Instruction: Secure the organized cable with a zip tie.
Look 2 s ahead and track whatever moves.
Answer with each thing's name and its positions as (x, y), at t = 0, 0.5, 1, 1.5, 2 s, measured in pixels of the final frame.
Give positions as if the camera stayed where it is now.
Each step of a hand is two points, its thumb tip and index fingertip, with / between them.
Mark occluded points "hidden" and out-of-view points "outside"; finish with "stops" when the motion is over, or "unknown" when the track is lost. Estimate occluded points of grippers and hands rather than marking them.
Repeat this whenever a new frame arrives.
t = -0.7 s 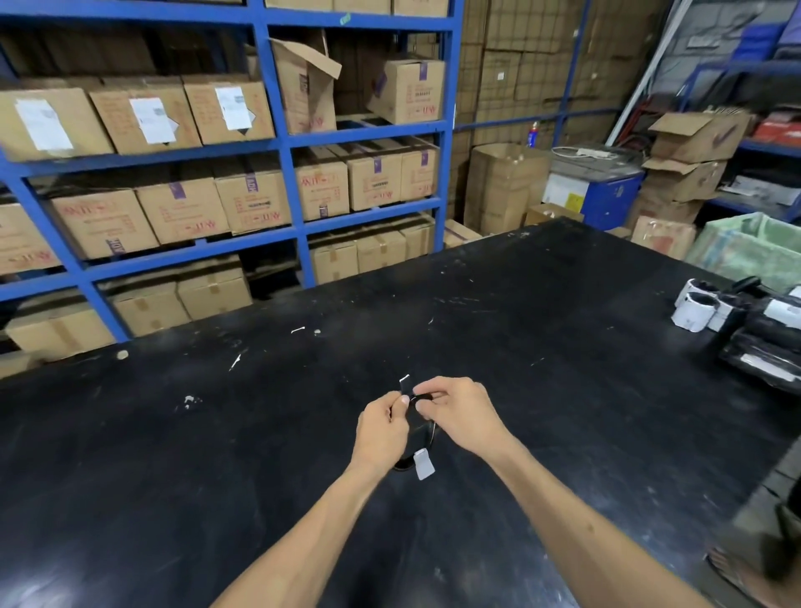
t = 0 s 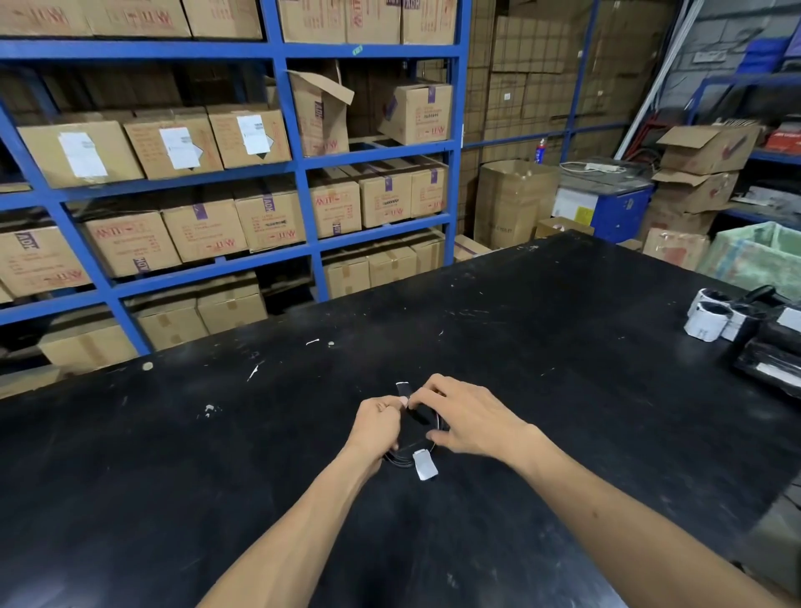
coiled black cable with white tag: (412, 435) (416, 443) (413, 463) (392, 462) (367, 482)
left hand: (392, 414)/(416, 418) (414, 409)/(407, 429) (422, 435)/(418, 434) (365, 476)/(367, 476) (340, 495)/(340, 491)
right hand: (431, 430)/(413, 401) (434, 401)/(428, 405) (442, 433)/(443, 439) (428, 457)/(428, 455) (405, 468)/(396, 466)

